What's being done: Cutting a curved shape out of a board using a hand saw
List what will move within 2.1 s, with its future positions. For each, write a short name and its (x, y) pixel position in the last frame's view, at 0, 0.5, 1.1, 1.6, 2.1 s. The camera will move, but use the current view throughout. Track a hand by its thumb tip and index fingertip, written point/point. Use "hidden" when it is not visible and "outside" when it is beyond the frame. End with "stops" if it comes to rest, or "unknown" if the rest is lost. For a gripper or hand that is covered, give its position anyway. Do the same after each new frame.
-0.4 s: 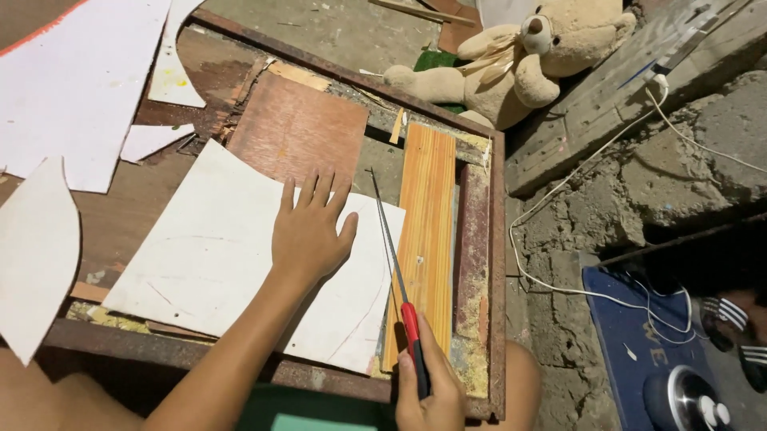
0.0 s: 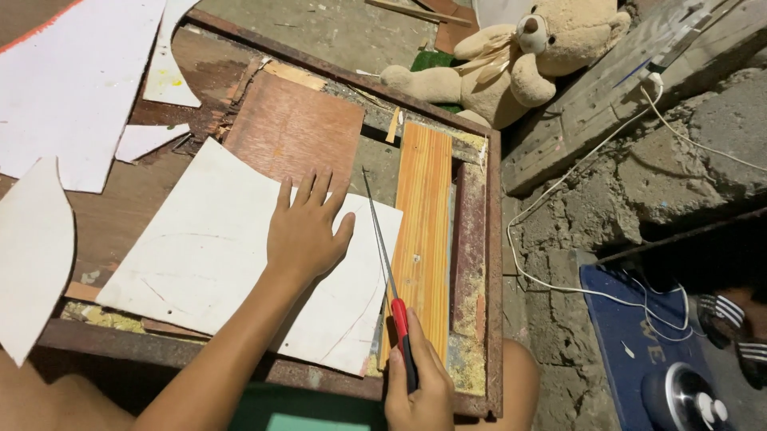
right hand: (394, 352)/(412, 308) (395, 352)/(413, 306) (395, 349)/(414, 303) (394, 343)/(410, 297) (392, 335)/(407, 288)

